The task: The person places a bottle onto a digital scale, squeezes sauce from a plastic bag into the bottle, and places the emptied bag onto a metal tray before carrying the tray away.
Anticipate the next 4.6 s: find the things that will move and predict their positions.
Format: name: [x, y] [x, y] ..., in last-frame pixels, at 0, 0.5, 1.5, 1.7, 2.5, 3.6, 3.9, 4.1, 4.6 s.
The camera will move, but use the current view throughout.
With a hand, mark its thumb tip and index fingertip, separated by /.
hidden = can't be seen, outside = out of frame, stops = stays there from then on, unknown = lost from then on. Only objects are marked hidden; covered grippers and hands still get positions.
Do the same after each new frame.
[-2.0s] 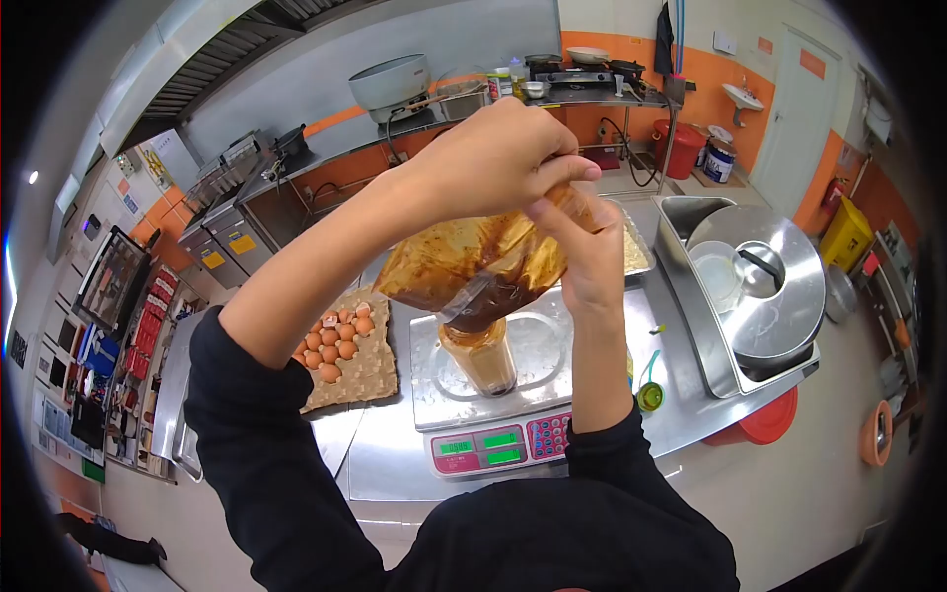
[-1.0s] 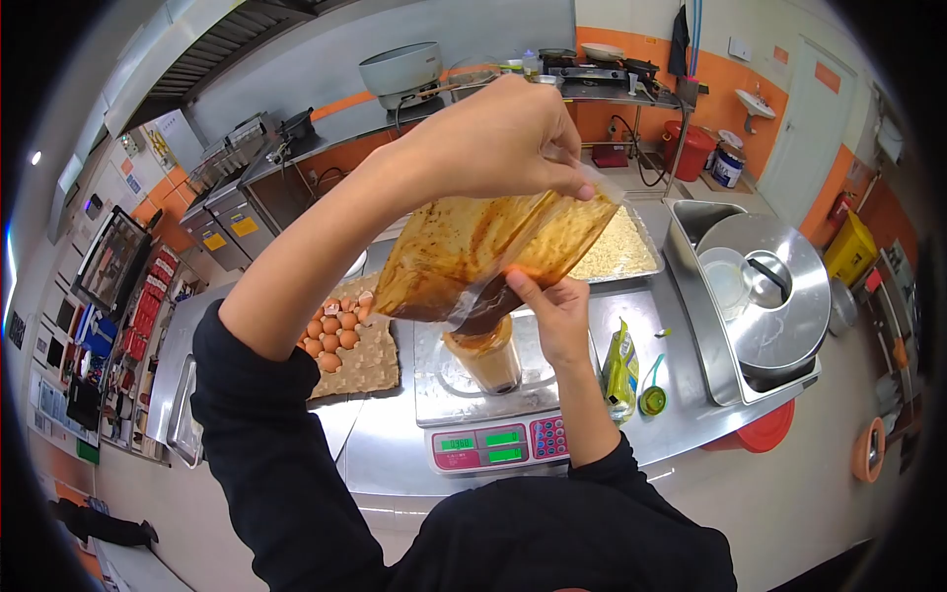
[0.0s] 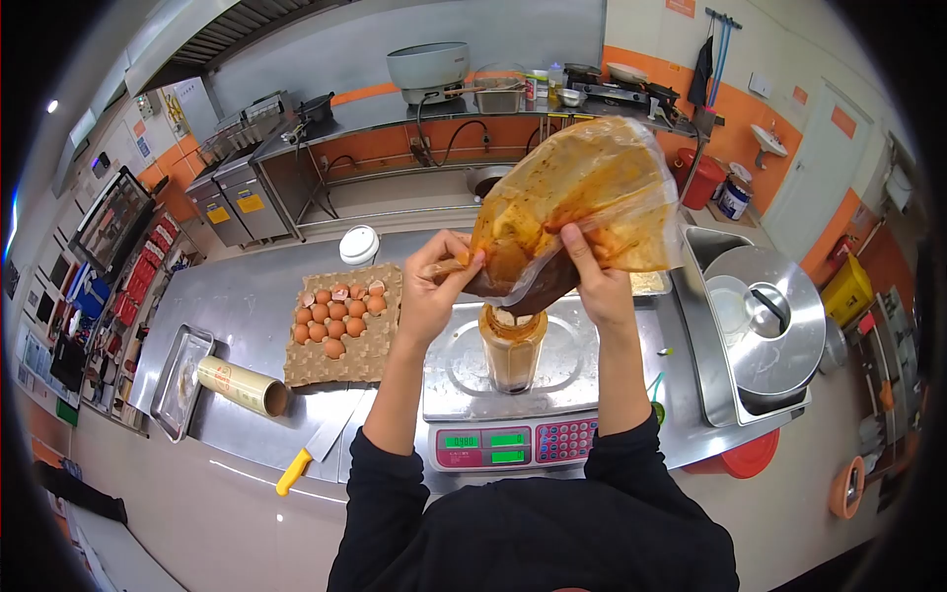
sauce-stained clear plastic bag: [562, 210] [542, 208] [520, 231] [532, 227] [525, 234] [538, 231] [529, 217] [523, 218] [522, 211]
left hand: [474, 253]/[467, 266] [523, 272]/[510, 220] [535, 233]/[528, 212] [538, 230]/[540, 227] [523, 218]/[529, 219] [454, 279]/[470, 269] [474, 299]/[489, 265] [483, 308]/[493, 264] [522, 319]/[514, 270]
right hand: [570, 232]/[563, 217] [542, 235]/[536, 216] [555, 231]/[550, 223] [575, 227]/[580, 232] [520, 294]/[516, 232] [489, 242]/[477, 232] [483, 226]/[482, 227] [481, 238]/[481, 221] [477, 255]/[476, 230]

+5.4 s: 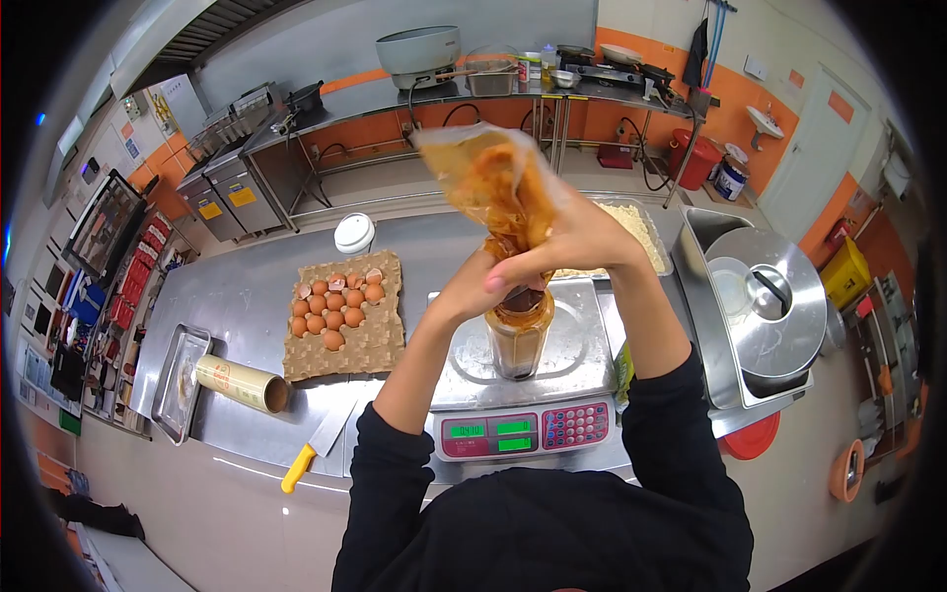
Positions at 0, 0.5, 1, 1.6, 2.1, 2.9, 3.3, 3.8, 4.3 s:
sauce-stained clear plastic bag: [506, 204] [504, 212] [504, 199] [507, 191] [479, 183] [478, 186] [492, 192] [513, 179] [510, 193]
left hand: [536, 284]/[538, 269] [545, 254]/[544, 230] [557, 258]/[521, 224] [432, 226]/[456, 208] [459, 224]/[457, 191] [492, 213]/[509, 186] [503, 163]/[514, 148] [507, 138]/[543, 171] [508, 145]/[550, 164]
right hand: [492, 267]/[489, 161] [496, 256]/[504, 160] [507, 286]/[491, 237] [500, 241]/[499, 239] [483, 215]/[483, 234] [481, 221]/[484, 219] [492, 226]/[476, 215] [496, 207]/[489, 200] [520, 162]/[485, 162]

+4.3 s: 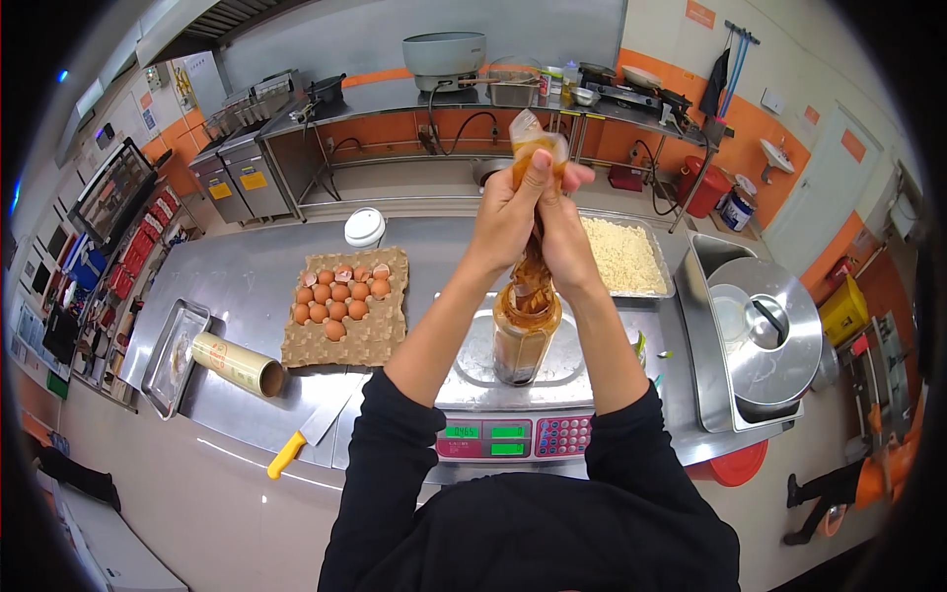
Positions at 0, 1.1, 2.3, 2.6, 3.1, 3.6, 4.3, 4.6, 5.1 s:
sauce-stained clear plastic bag: [534, 200] [520, 210] [534, 223] [538, 224] [530, 222] [529, 228] [533, 230] [531, 228] [534, 217]
left hand: [540, 153]/[575, 176] [515, 117]/[526, 164] [540, 123]/[548, 184] [546, 114]/[550, 184] [515, 95]/[534, 163] [512, 91]/[525, 154] [517, 78]/[541, 141] [524, 70]/[544, 137] [516, 66]/[534, 133]
right hand: [547, 171]/[511, 168] [518, 236]/[520, 217] [532, 233]/[521, 240] [531, 225]/[524, 249] [548, 216]/[528, 230] [557, 208]/[539, 244] [550, 215]/[524, 203] [534, 221]/[525, 213] [536, 203]/[534, 225]

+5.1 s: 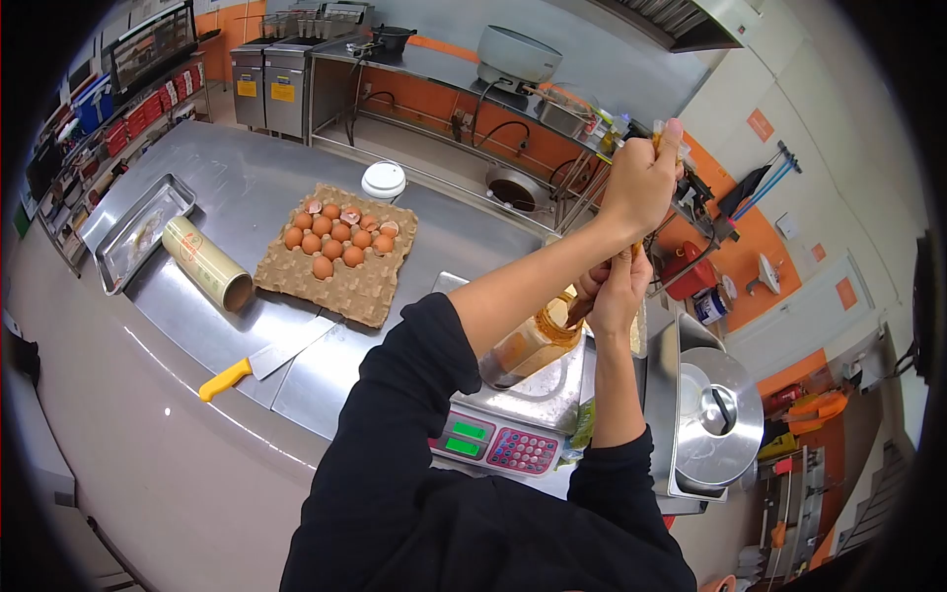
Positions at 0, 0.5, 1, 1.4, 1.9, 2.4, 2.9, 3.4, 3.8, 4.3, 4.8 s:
sauce-stained clear plastic bag: [621, 244] [636, 251] [611, 258] [621, 256] [621, 254] [626, 243] [624, 252] [627, 257] [630, 263] [631, 272] [635, 260]
left hand: [678, 121]/[658, 179] [698, 122]/[675, 181] [686, 118]/[672, 190] [689, 125]/[670, 195] [689, 126]/[671, 194] [662, 109]/[667, 168] [673, 110]/[674, 172] [672, 118]/[681, 179] [683, 118]/[687, 183] [675, 104]/[675, 173] [666, 103]/[667, 172]
right hand: [622, 233]/[608, 250] [658, 248]/[620, 258] [651, 247]/[590, 246] [651, 238]/[621, 220] [657, 238]/[617, 259] [663, 234]/[622, 261] [668, 239]/[615, 267] [667, 239]/[619, 276] [669, 246]/[607, 265] [670, 234]/[618, 279] [659, 229]/[614, 278]

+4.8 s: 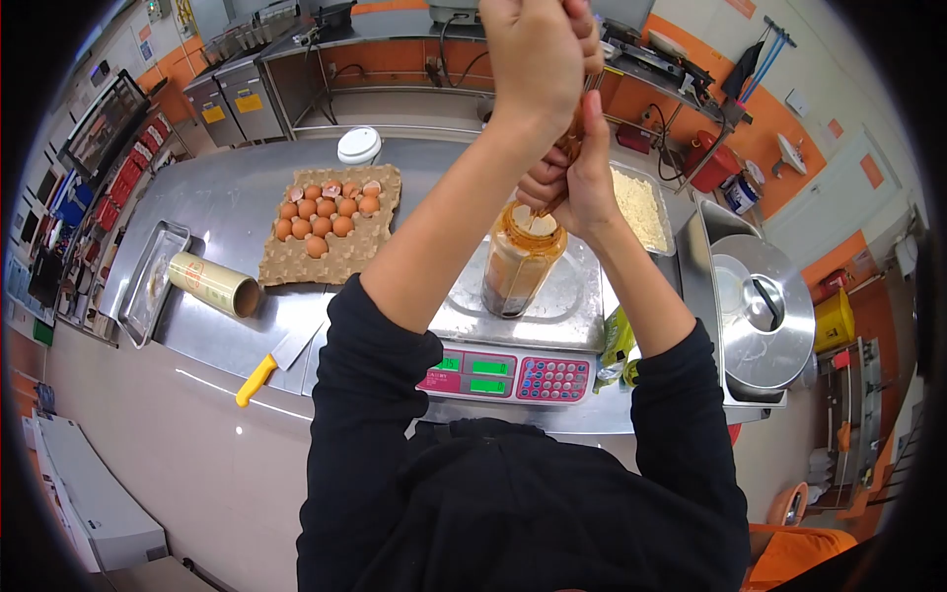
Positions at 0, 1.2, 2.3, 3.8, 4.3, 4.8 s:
sauce-stained clear plastic bag: [570, 130] [216, 386] [124, 370] hidden [75, 259] [790, 212]
shallow rectangular metal tray: [152, 283] [152, 283] [152, 283] hidden [81, 228] [727, 160]
left hand: outside/[555, 13] [203, 432]/[209, 406] [117, 394]/[125, 389] unknown
right hand: [598, 90]/[566, 162] [203, 407]/[207, 388] [125, 358]/[129, 357] unknown

